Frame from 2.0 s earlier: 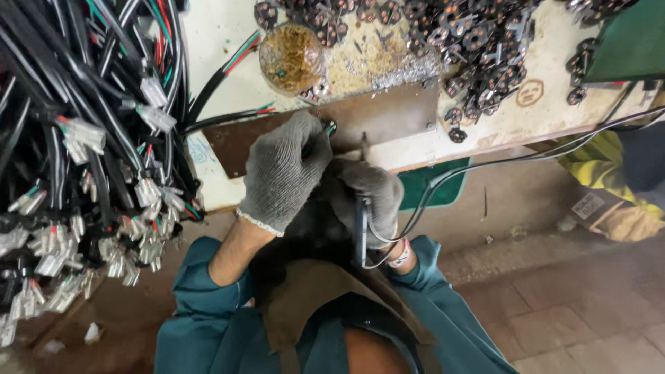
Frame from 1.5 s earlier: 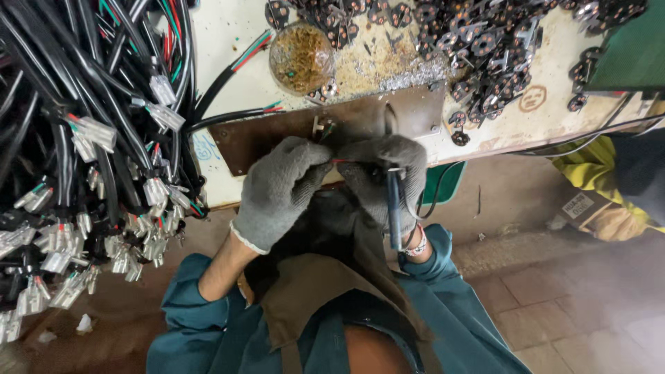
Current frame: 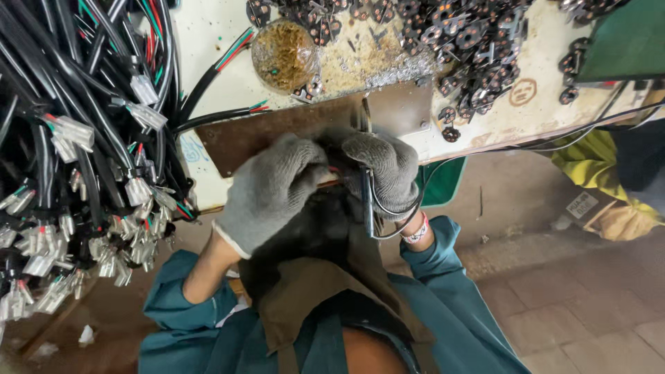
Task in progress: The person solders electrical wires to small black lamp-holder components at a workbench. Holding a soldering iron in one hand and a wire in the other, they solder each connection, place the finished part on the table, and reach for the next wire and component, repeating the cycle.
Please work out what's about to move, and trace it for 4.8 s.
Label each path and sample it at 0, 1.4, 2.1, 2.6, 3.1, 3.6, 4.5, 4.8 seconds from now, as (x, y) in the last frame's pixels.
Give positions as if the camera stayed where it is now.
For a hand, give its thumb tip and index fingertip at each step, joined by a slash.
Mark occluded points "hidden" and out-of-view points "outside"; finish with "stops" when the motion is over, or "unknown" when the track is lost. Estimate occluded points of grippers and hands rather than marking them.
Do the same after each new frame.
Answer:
blue-handled soldering iron: (368, 177) (386, 196) (380, 203) (373, 202) (374, 202) (465, 192) (378, 108) (377, 118)
black cable with red and green wires: (324, 169) (321, 145) hidden hidden hidden hidden hidden hidden
small round black lamp-holder component: hidden (331, 138) (331, 138) (331, 138) (332, 139) (331, 138) (305, 134) (305, 132)
left hand: (319, 173)/(318, 164) (320, 149)/(316, 135) (325, 155)/(322, 137) (324, 154)/(322, 137) (324, 151)/(322, 136) (324, 151)/(322, 140) (301, 145)/(293, 138) (303, 145)/(295, 136)
right hand: (342, 167)/(352, 148) (357, 182)/(361, 169) (355, 187)/(356, 178) (353, 187)/(356, 178) (348, 179)/(353, 172) (434, 171)/(435, 162) (359, 27)/(380, 15) (366, 48)/(387, 48)

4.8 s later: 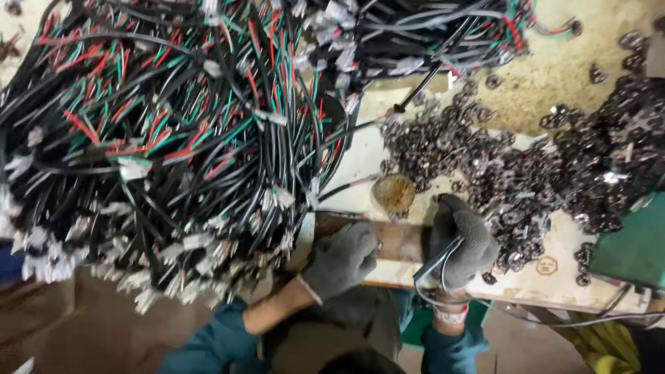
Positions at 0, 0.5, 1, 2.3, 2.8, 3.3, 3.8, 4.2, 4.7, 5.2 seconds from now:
blue-handled soldering iron: (442, 255) (448, 284) (414, 303) (431, 294) (435, 289) (448, 305) (465, 281) (460, 283) (453, 277) (535, 310)
small round black lamp-holder component: (378, 245) (379, 243) (378, 239) (401, 259) (398, 254) hidden hidden hidden hidden hidden
left hand: (373, 254)/(371, 246) (372, 248)/(368, 243) (369, 241)/(365, 237) (391, 269)/(391, 257) (356, 266)/(356, 249) (570, 213)/(593, 193) outside (327, 240)/(335, 216) (154, 185)/(144, 178) (164, 270)/(155, 257)
right hand: (444, 210)/(460, 215) (433, 258)/(443, 249) (415, 272)/(413, 253) (414, 264)/(418, 257) (413, 259)/(437, 257) (438, 260)/(455, 254) (429, 272)/(446, 264) (448, 252)/(465, 251) (441, 245)/(460, 245) (508, 272)/(537, 266)

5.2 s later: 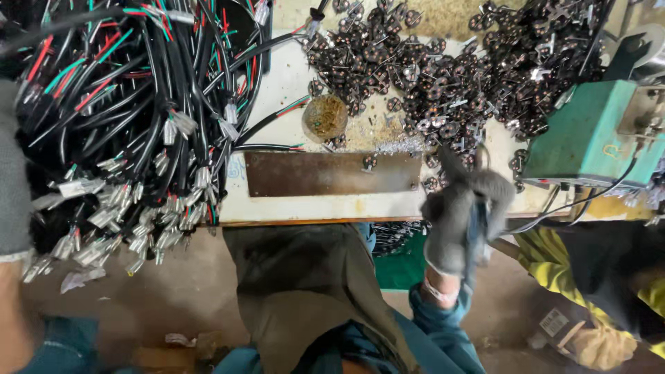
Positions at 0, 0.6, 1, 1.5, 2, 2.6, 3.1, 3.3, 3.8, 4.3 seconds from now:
blue-handled soldering iron: (477, 223) (420, 234) (403, 261) (386, 221) (388, 225) (385, 232) (397, 228) (404, 222) (396, 213) (395, 235)
black cable with red and green wires: (42, 35) (337, 241) (325, 208) (330, 210) (331, 212) (331, 218) (344, 215) (312, 204) (300, 160) (327, 191)
small round black lamp-holder component: (369, 163) (369, 163) (369, 163) (369, 163) (369, 163) (369, 163) (369, 163) (369, 163) (364, 177) (344, 179)
left hand: (55, 232)/(38, 218) (312, 260)/(316, 243) (326, 212)/(325, 207) (329, 218)/(329, 207) (332, 216)/(332, 209) (331, 222)/(328, 215) (342, 222)/(339, 214) (330, 196)/(324, 191) (316, 153)/(311, 149) (335, 192)/(334, 180)
right hand: (451, 193)/(476, 181) (392, 207)/(384, 207) (354, 227)/(365, 214) (347, 217)/(380, 189) (345, 216)/(356, 202) (342, 231)/(353, 208) (347, 223)/(370, 204) (370, 195)/(398, 183) (373, 190)/(393, 185) (364, 217)/(371, 205)

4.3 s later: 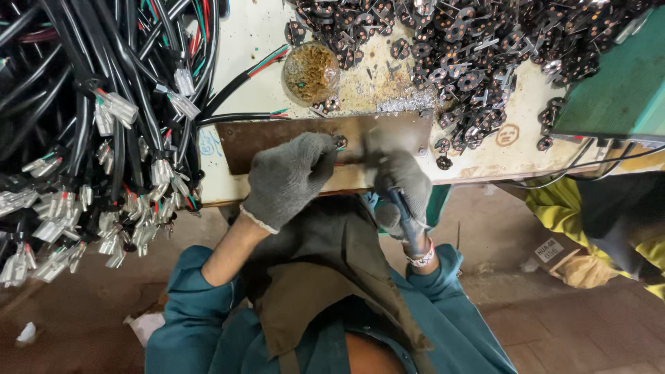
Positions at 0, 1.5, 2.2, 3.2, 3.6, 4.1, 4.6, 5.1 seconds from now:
blue-handled soldering iron: (400, 206) (380, 196) (377, 201) (439, 225) (418, 211) (384, 187) (383, 195) (395, 185)
black cable with red and green wires: (320, 158) hidden hidden (226, 209) (245, 197) (244, 199) (323, 166) (328, 161)
small round black lamp-holder component: (340, 142) (341, 140) (341, 142) (323, 149) (344, 151) (344, 146) (334, 146) (333, 142)
left hand: (330, 157)/(328, 145) (337, 155)/(332, 147) (336, 157)/(333, 146) (321, 160)/(318, 155) (341, 165)/(335, 158) (338, 169)/(333, 152) (321, 171)/(323, 153) (330, 169)/(327, 160)
right hand: (364, 186)/(373, 172) (363, 179)/(365, 173) (356, 181)/(361, 174) (395, 191)/(395, 190) (386, 184)/(387, 192) (361, 160)/(378, 146) (346, 178)/(370, 163) (358, 172)/(375, 154)

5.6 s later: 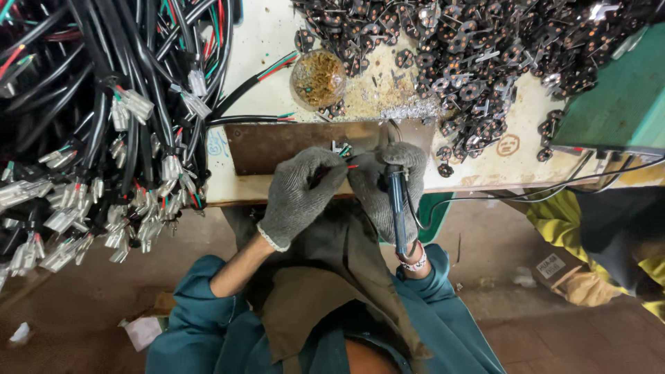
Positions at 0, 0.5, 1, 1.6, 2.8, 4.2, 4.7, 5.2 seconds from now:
blue-handled soldering iron: (397, 192) (411, 188) (394, 195) (381, 190) (392, 213) (381, 215) (387, 218) (407, 197)
black cable with red and green wires: (338, 166) (284, 120) (308, 158) (343, 160) hidden hidden hidden (302, 172)
small round black lamp-holder component: (342, 149) (280, 85) (302, 133) (348, 151) (348, 157) (346, 160) (347, 162) (322, 153)
left hand: (342, 171)/(337, 165) (306, 126)/(299, 115) (312, 160)/(304, 154) (339, 164)/(337, 152) (338, 167)/(337, 155) (340, 167)/(337, 156) (340, 168)/(336, 160) (317, 161)/(311, 154)
right hand: (352, 178)/(373, 159) (378, 168)/(403, 166) (364, 163)/(369, 158) (357, 170)/(371, 158) (369, 198)/(373, 191) (367, 191)/(366, 191) (373, 201)/(375, 196) (385, 177)/(393, 171)

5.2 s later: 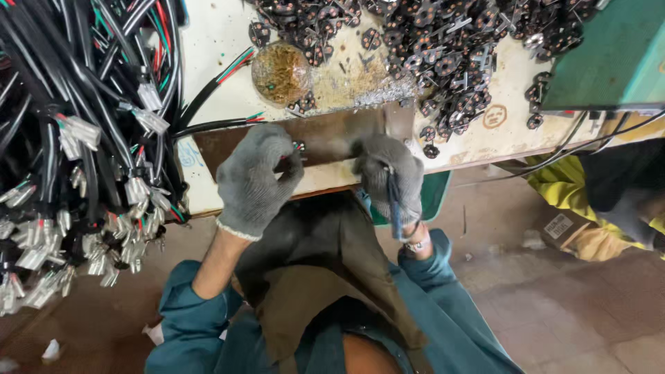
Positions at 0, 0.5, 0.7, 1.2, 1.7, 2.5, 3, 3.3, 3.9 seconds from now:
blue-handled soldering iron: (393, 182) (419, 159) (405, 173) (393, 174) (399, 151) (388, 160) (357, 199) (420, 190) (379, 188)
black cable with red and green wires: (281, 169) (285, 167) (285, 163) (286, 153) (284, 155) hidden hidden hidden hidden
small round black lamp-holder component: (299, 148) (302, 145) (304, 146) (302, 142) (301, 144) (302, 147) (302, 149) (300, 144) (330, 156)
small round black lamp-holder component: hidden (390, 95) (364, 119) (344, 131) (370, 97) (360, 118) (353, 135) (347, 133) (347, 133)
left hand: (295, 156)/(287, 150) (301, 156)/(294, 149) (298, 155)/(292, 150) (297, 143)/(289, 143) (295, 150)/(291, 147) (300, 160)/(291, 152) (298, 156)/(289, 154) (298, 156)/(292, 152) (328, 173)/(318, 159)
right hand: (368, 164)/(376, 156) (388, 111)/(407, 106) (377, 142)/(401, 136) (369, 135)/(384, 124) (369, 122)/(384, 111) (359, 134)/(378, 119) (352, 172)/(348, 156) (382, 161)/(402, 152) (346, 158)/(362, 150)

